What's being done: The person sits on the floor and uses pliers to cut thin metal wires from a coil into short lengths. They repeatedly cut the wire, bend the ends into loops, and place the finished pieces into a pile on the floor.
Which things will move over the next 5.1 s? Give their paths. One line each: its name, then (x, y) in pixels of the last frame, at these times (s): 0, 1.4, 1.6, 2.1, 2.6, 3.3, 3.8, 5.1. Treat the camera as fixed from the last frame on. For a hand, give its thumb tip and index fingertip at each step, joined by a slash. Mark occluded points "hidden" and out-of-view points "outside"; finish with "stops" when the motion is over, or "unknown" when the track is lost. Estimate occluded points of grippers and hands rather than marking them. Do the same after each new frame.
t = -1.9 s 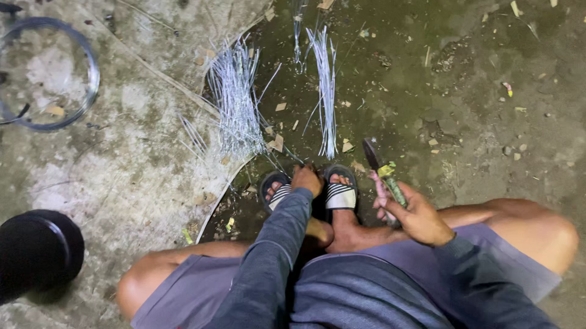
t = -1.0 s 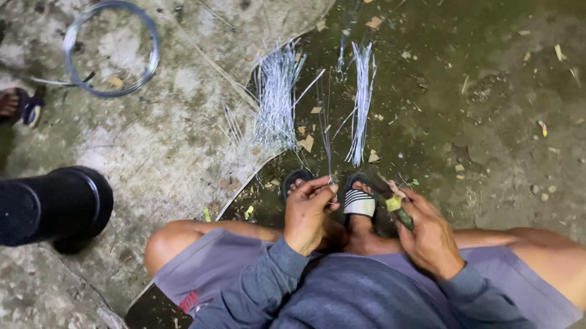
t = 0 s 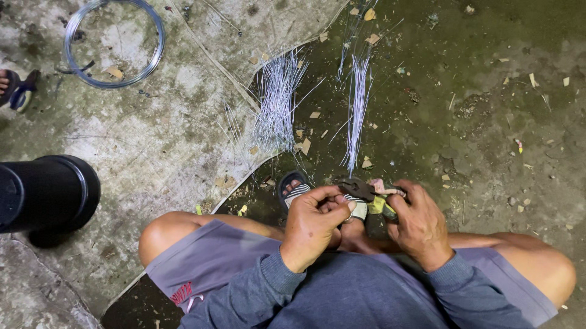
pliers with yellow-green and pink handles: (373, 195) (385, 209) (378, 209) (377, 212) (378, 213) (384, 217) stops
small bunch of thin wires: (351, 146) (440, 93) (445, 109) (438, 120) (445, 116) (465, 113) (466, 110) (452, 108)
left hand: (351, 206)/(349, 197) (338, 186)/(338, 177) (342, 191)/(342, 183) (340, 188)/(339, 183) (344, 188)/(348, 188) (351, 193)/(357, 196) (347, 195)/(353, 199) (350, 193)/(359, 200)
right hand: (394, 218)/(393, 200) (383, 235)/(372, 223) (380, 237)/(368, 219) (379, 237)/(377, 223) (378, 236)/(376, 215) (377, 240)/(368, 224) (380, 243)/(370, 228) (374, 242)/(374, 217)

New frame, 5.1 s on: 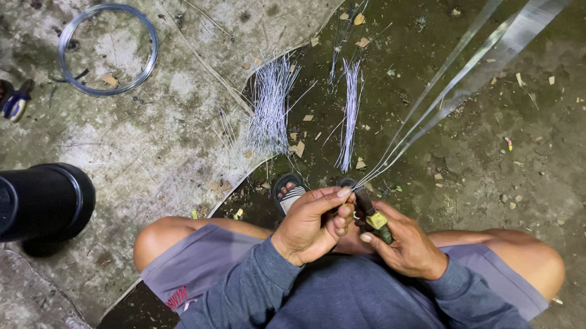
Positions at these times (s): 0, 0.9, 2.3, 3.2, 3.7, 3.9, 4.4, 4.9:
pliers with yellow-green and pink handles: (374, 218) (376, 220) (376, 220) (337, 199) (348, 209) stops
small bunch of thin wires: (435, 108) (419, 116) (407, 117) (392, 116) (397, 145) (388, 139) (374, 148) (365, 150)
left hand: (341, 192)/(349, 198) (342, 198)/(351, 204) (341, 199)/(347, 200) (318, 191)/(325, 191) (332, 194)/(333, 189) (333, 192)/(333, 189) (330, 197)/(331, 193) (330, 196)/(330, 194)
right hand: (366, 240)/(365, 215) (370, 239)/(367, 221) (378, 243)/(369, 222) (339, 214)/(343, 195) (341, 186)/(336, 185) (342, 183)/(336, 184) (333, 190)/(333, 195) (341, 181)/(336, 183)

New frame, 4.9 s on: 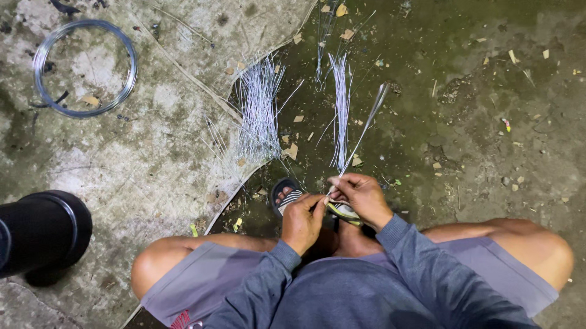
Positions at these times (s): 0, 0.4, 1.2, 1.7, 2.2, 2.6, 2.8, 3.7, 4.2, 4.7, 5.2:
small bunch of thin wires: (357, 146) (346, 156) (327, 64) hidden hidden hidden hidden hidden hidden hidden hidden
small bunch of thin wires: hidden (287, 173) (288, 172) (292, 167) (292, 147) (337, 149) (354, 164) (371, 156) (370, 144) (369, 133) (373, 129)
single short wire: (325, 132) (325, 132) (325, 132) (329, 137) (371, 98) (451, 293) outside (465, 107) (440, 57) (425, 52) (413, 66)
left hand: (324, 201)/(324, 198) (324, 207)/(323, 205) (307, 196)/(308, 191) (310, 198)/(310, 198) (325, 178)/(329, 164) (334, 156)/(334, 138) (348, 169)/(348, 151) (364, 168)/(382, 154) (356, 168)/(381, 161) (349, 172)/(371, 169) (349, 172)/(372, 170)
right hand: (335, 181)/(330, 184) (332, 186)/(329, 190) (334, 137)/(331, 128) (340, 142)/(337, 137) (367, 132)/(367, 124) (367, 173)/(369, 164) (366, 177)/(366, 167) (410, 84)/(404, 91) (413, 45)/(411, 48) (438, 12)/(427, 14) (438, 2)/(437, 15)

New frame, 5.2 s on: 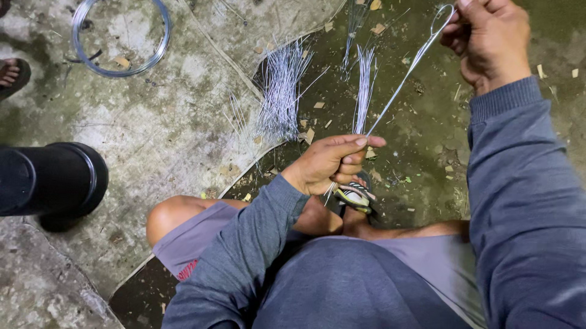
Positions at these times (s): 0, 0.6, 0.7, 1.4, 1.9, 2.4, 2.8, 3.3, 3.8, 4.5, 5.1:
small bunch of thin wires: (389, 105) (389, 106) (390, 107) (386, 108) (394, 118) (382, 123) (393, 135) (389, 143) (382, 144) (379, 149) (385, 172)
single short wire: (437, 35) (437, 38) (437, 37) (449, 29) (470, 45) (389, 116) (431, 123) (414, 139) (408, 137) (390, 149) (384, 161)
left hand: (361, 142)/(382, 145) (362, 144)/(383, 148) (362, 144)/(383, 148) (352, 152)/(363, 162) (345, 167)/(356, 180) (378, 126)/(383, 124) (390, 140)/(392, 131) (387, 150)/(394, 140) (379, 150)/(382, 139) (375, 154)/(376, 149) (375, 176)/(379, 169)
right hand: outside/(463, 9) outside/(466, 6) outside/(466, 7) outside/(456, 7) (445, 66)/(437, 68) (393, 112)/(389, 111) (402, 133)/(397, 132) (404, 141)/(395, 145) (426, 140)/(430, 125) (397, 158)/(399, 148) (401, 155)/(395, 150)

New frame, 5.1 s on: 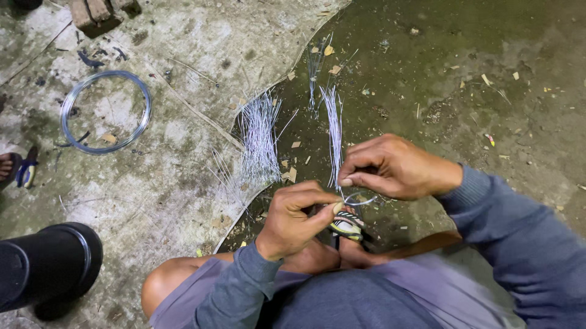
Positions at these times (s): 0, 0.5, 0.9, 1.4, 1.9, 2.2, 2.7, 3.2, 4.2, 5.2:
small bunch of thin wires: (344, 203) (335, 194) (342, 203) (334, 189) (334, 199) (327, 184) (339, 203) (329, 182) (322, 194) (329, 184)
left hand: (336, 208)/(339, 201) (331, 197)/(331, 189) (336, 210)/(338, 203) (330, 192)/(331, 187) (326, 201)/(329, 195) (321, 188)/(323, 182) (333, 207)/(334, 201) (326, 189)/(325, 181) (322, 205)/(330, 190) (320, 198)/(320, 184)
right hand: (355, 185)/(349, 182) (357, 212)/(352, 202) (352, 201)/(343, 203) (351, 205)/(352, 197) (342, 197)/(336, 199) (344, 201)/(339, 197) (345, 198)/(339, 199) (341, 196)/(342, 192) (346, 202)/(341, 208) (354, 196)/(349, 195)

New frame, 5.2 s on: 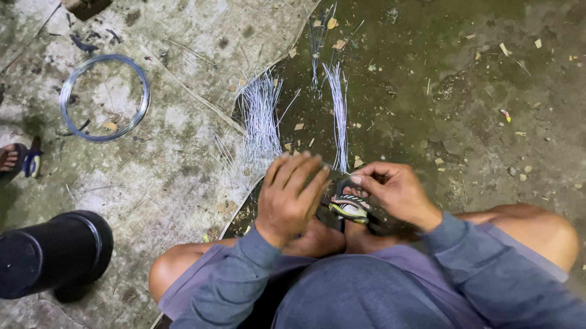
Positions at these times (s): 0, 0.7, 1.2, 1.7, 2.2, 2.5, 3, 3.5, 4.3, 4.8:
pliers with yellow-green and pink handles: (349, 208) (349, 208) (330, 207) (324, 187) (321, 192) (323, 194) (328, 194) (318, 209) (330, 222) (316, 235)
small bunch of thin wires: (331, 169) (308, 156) (292, 157) (303, 146) (311, 141) (310, 144) (312, 148) (308, 142) (324, 117) (318, 127)
left hand: (320, 185)/(320, 171) (320, 183)/(321, 179) (304, 182)/(305, 178) (310, 189)/(311, 176) (323, 197)/(323, 187) (322, 197)/(323, 189) (324, 195)/(330, 190) (316, 188)/(319, 182) (310, 193)/(311, 188) (310, 189)/(313, 183)
right hand: (358, 179)/(353, 179) (333, 194)/(325, 193) (346, 212)/(345, 193) (361, 193)/(358, 177) (374, 200)/(365, 177) (377, 201)/(370, 181) (376, 205)/(370, 186) (345, 227)/(340, 225) (365, 226)/(361, 207) (363, 232)/(355, 218)

